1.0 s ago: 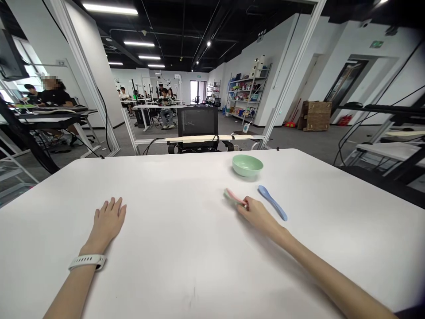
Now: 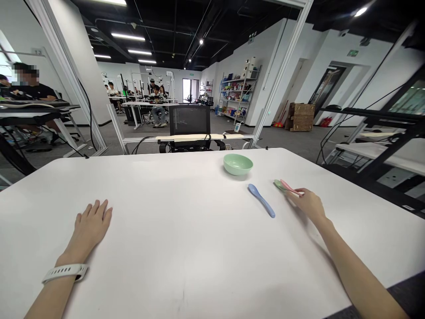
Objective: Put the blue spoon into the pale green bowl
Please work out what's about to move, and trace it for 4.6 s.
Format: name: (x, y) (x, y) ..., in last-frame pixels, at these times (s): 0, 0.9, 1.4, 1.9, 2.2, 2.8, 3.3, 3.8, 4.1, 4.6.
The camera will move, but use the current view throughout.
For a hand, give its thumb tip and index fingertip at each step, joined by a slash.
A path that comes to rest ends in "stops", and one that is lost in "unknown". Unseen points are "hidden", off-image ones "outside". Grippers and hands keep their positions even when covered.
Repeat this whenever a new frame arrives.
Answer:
pink spoon: (292, 190) (222, 202) (222, 202) (222, 202) (222, 202) (225, 208) stops
right hand: (288, 191)/(292, 193) (223, 202)/(226, 206) (224, 204)/(225, 207) (223, 204)/(224, 207) (221, 203)/(224, 207) (257, 180)/(252, 178) (260, 190)/(252, 186) (260, 190)/(252, 186) (260, 190)/(252, 187) (255, 197)/(257, 191)

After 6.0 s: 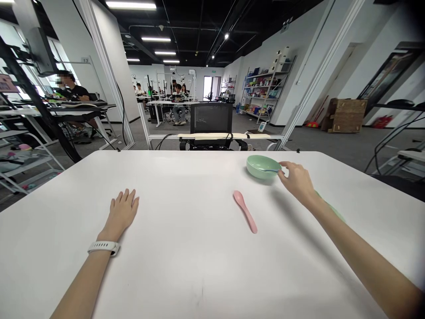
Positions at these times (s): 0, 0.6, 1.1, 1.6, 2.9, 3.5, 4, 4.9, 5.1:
pale green spoon: (330, 206) (330, 206) hidden hidden (302, 200) (289, 209) stops
blue spoon: (272, 171) (273, 171) (271, 170) hidden (314, 199) (297, 206) (326, 201) stops
right hand: (279, 170)/(276, 165) (280, 200)/(274, 195) (271, 165)/(269, 163) unknown

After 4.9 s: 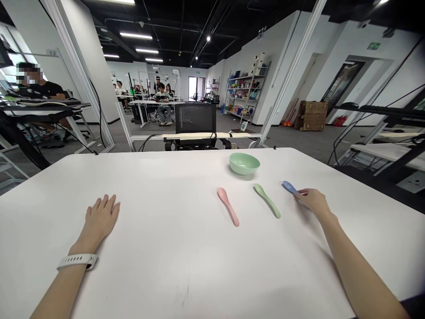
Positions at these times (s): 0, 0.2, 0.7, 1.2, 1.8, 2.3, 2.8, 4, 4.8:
right hand: (295, 194)/(295, 195) (295, 193)/(295, 195) (295, 193)/(296, 195) (283, 184)/(281, 180) (265, 189)/(262, 185) (264, 190)/(261, 188) (263, 191)/(261, 189) (286, 189)/(294, 190) (286, 189)/(292, 191)

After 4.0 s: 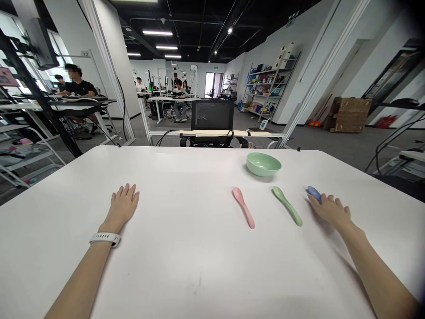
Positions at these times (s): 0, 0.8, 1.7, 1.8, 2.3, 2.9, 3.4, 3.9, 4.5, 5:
blue spoon: (319, 197) (319, 197) (319, 197) (319, 197) (319, 197) (319, 197) (319, 197) (324, 200) (292, 169) (266, 166)
right hand: (310, 194)/(319, 197) (310, 195)/(317, 198) (309, 195)/(317, 196) (310, 195)/(317, 195) (291, 192)/(284, 185) (289, 193)/(281, 189) (296, 191)/(291, 185) (320, 200)/(310, 198) (294, 170)/(289, 171) (268, 165)/(262, 167)

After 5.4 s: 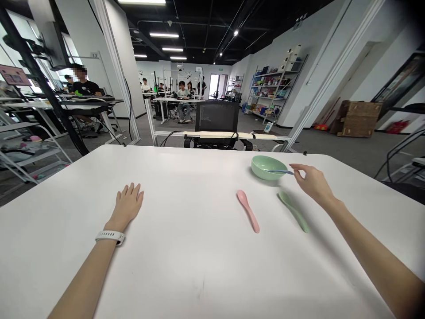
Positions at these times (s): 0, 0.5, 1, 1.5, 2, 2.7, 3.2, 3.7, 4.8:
pink spoon: (249, 211) (249, 211) (249, 211) (249, 211) (249, 211) (249, 211) (249, 211) (249, 211) (289, 211)
pale green spoon: (294, 210) (294, 210) (294, 210) (294, 210) (294, 210) (294, 210) (294, 210) (264, 198) (291, 204)
blue spoon: (280, 171) (279, 170) (280, 170) (275, 165) (329, 196) (337, 207) (347, 208) stops
right hand: (292, 168)/(284, 166) (304, 202)/(293, 201) (289, 168)/(286, 169) (278, 166)/(276, 168) (327, 199)/(325, 200) (335, 209)/(330, 212) (306, 198)/(311, 207) (260, 200)/(265, 206) (286, 208)/(293, 215)

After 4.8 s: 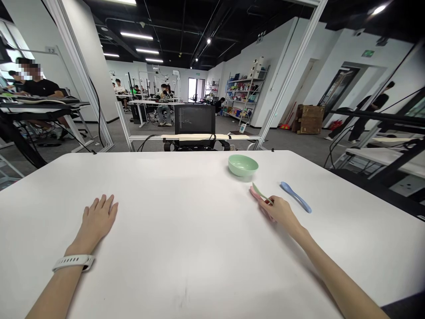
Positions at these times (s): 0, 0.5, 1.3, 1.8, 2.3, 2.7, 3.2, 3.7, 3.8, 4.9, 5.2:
pale green spoon: (263, 197) (264, 196) (227, 207) (229, 208) (230, 208) (230, 207) (230, 207) (230, 207) stops
right hand: (259, 202)/(265, 207) (259, 199)/(265, 202) (229, 209)/(228, 211) (229, 207)/(228, 209) (230, 209)/(230, 209) (229, 209)/(230, 208) (229, 208)/(230, 209) (227, 207)/(230, 209) (226, 207)/(230, 209) (263, 191)/(257, 187) (263, 192)/(257, 188)

